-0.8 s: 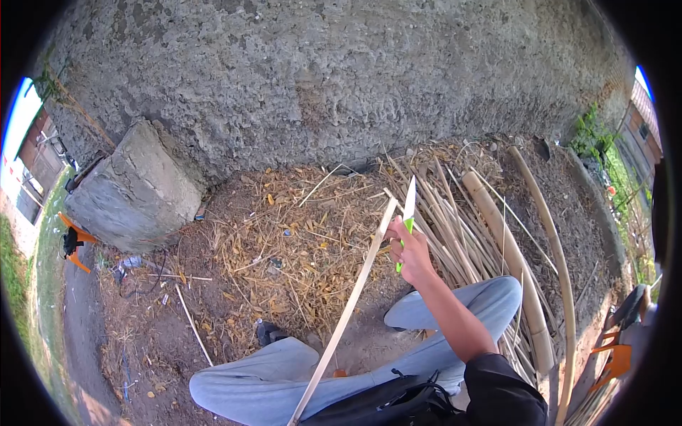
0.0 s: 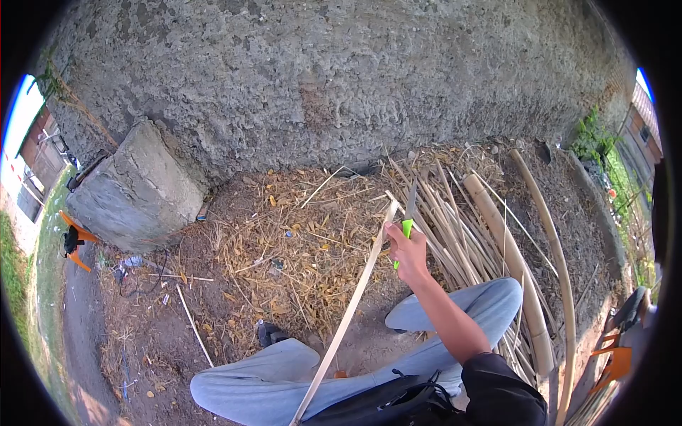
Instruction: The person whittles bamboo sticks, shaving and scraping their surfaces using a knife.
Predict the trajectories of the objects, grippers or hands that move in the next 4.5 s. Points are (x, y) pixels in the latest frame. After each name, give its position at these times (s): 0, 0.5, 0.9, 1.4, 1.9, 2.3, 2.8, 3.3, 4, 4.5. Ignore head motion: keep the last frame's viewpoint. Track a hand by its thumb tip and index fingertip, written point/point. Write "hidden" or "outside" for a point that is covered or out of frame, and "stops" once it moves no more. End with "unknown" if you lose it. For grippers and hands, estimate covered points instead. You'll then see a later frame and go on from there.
green-handled knife: hidden (397, 223) (382, 240) (378, 243) (389, 235) (374, 252) (374, 235) (410, 215) (362, 270) (409, 223)
long flat bamboo strip: hidden (344, 314) (344, 300) (345, 299) (340, 301) (339, 300) (334, 309) (334, 316) (330, 314) (329, 326)

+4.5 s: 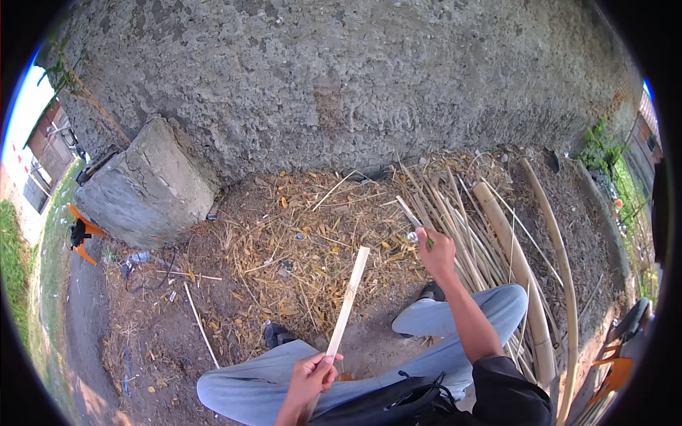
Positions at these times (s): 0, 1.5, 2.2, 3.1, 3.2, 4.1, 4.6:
green-handled knife: (421, 229) (387, 269) (410, 266) (426, 245) (408, 262) (392, 279) (439, 238)
long flat bamboo strip: (340, 328) (349, 328) (350, 329) (338, 334) (346, 330) (354, 321) (355, 335)
left hand: (331, 357)/(341, 358) (337, 348)/(348, 361) (336, 354)/(350, 365) (329, 362)/(343, 368) (337, 356)/(346, 354) (346, 339)/(355, 337) (343, 357)/(347, 352)
right hand: (418, 231)/(423, 232) (384, 272)/(391, 265) (409, 267)/(408, 264) (424, 242)/(426, 247) (407, 262)/(409, 260) (387, 284)/(391, 275) (434, 240)/(438, 240)

